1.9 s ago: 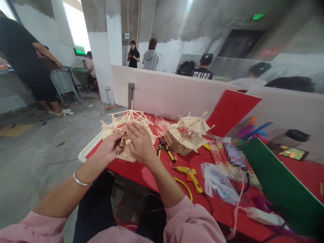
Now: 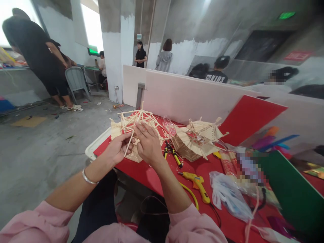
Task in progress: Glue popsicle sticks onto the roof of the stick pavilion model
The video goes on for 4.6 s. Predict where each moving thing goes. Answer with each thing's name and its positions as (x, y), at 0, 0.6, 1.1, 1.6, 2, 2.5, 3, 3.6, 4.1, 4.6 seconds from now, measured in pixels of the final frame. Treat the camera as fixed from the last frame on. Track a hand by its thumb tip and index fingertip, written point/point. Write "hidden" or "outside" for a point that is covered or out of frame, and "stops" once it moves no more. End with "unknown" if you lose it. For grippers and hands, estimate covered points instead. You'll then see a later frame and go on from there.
left hand: (133, 134)/(132, 135) (129, 138)/(129, 136) (129, 137)/(125, 131) (130, 138)/(128, 136) (135, 134)/(132, 136) stops

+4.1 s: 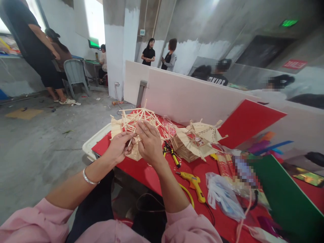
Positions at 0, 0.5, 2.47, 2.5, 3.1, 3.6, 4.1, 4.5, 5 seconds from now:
short wooden stick: (130, 142) (131, 142) (132, 138) (132, 138) (133, 138) (133, 138) (134, 136) (139, 139) (168, 175)
yellow and black pliers: (171, 153) (171, 153) (171, 153) (171, 153) (178, 161) (153, 165) (140, 158) (139, 165) (162, 215)
left hand: (137, 133)/(134, 136) (137, 134)/(135, 136) (136, 134)/(135, 136) (136, 134)/(135, 136) (136, 135)/(135, 137) (137, 134)/(135, 136) (137, 134)/(135, 137) (140, 143)/(138, 147) (154, 182)/(151, 193)

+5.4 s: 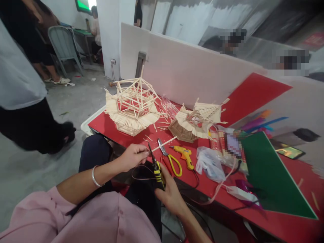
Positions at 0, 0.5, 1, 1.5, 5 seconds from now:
short wooden stick: (164, 144) (159, 143) (150, 142) (141, 141) (153, 165)
yellow and black pliers: (156, 169) (159, 167) (159, 157) (161, 145) (155, 132)
smaller stick pavilion section: (196, 122) (196, 122) (196, 122) (196, 122) outside
left hand: (151, 153)/(145, 161) (149, 147)/(149, 151) (156, 142)/(155, 131) (145, 141)/(147, 139) (157, 161)/(158, 163)
right hand: (158, 191)/(154, 161) (165, 194)/(152, 170) (166, 175)/(151, 158) (157, 155)/(162, 145) outside

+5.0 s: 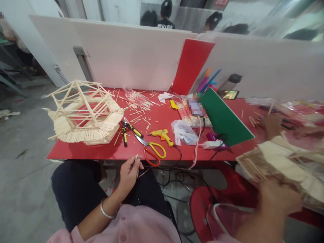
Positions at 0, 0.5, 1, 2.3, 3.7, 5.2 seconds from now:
short wooden stick: (137, 164) (137, 162) (129, 158) (122, 151) (117, 157) (115, 165)
scissors with red and yellow handles: (149, 147) (149, 147) (149, 147) (149, 147) (150, 147) (132, 178)
smaller stick pavilion section: (289, 170) (272, 158) (250, 142) hidden hidden hidden
left hand: (139, 159)/(142, 158) (141, 158)/(144, 159) (130, 154)/(134, 153) (113, 146)/(118, 147) (118, 152)/(121, 153) (117, 164)/(123, 168)

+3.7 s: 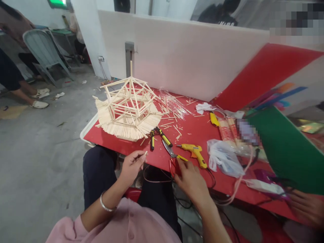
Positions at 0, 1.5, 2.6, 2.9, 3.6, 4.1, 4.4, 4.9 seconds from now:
short wooden stick: (144, 159) (141, 167) hidden hidden (133, 160) (133, 129) (129, 111) (128, 99)
scissors with red and yellow handles: (175, 157) (156, 187) (153, 189) (154, 188) (172, 162) (184, 176) stops
left hand: (147, 155)/(147, 156) (145, 167)/(149, 172) (140, 169)/(140, 178) (140, 168)/(140, 179) (134, 148)/(134, 150) (135, 111)/(133, 116) (131, 107)/(129, 113) (125, 103)/(123, 115)
right hand: (178, 171)/(178, 157) (151, 190)/(149, 173) (147, 192)/(146, 177) (148, 192)/(147, 175) (172, 164)/(175, 154) (138, 153)/(132, 144) (133, 131)/(123, 124) (130, 114)/(125, 110)

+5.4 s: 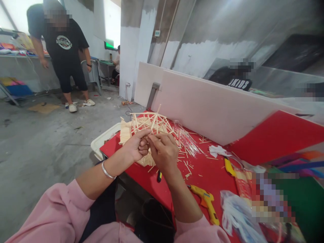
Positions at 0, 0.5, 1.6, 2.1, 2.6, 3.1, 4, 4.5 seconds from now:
short wooden stick: (153, 126) (151, 127) (159, 147) (160, 147) (162, 153) (189, 161) hidden hidden
pair of long wooden sticks: hidden hidden hidden hidden hidden hidden (182, 139) (197, 149)
left hand: (150, 130)/(144, 138) (147, 130)/(145, 141) (149, 134)/(143, 140) (149, 134)/(143, 141) (150, 135)/(147, 142) (171, 179)/(171, 171) (163, 179)/(163, 175) (187, 162)/(186, 161)
right hand: (150, 138)/(148, 135) (148, 138)/(149, 135) (161, 155)/(160, 149) (162, 156)/(162, 151) (164, 161)/(162, 156) (184, 166)/(180, 170) (184, 147)/(187, 146) (204, 155)/(201, 163)

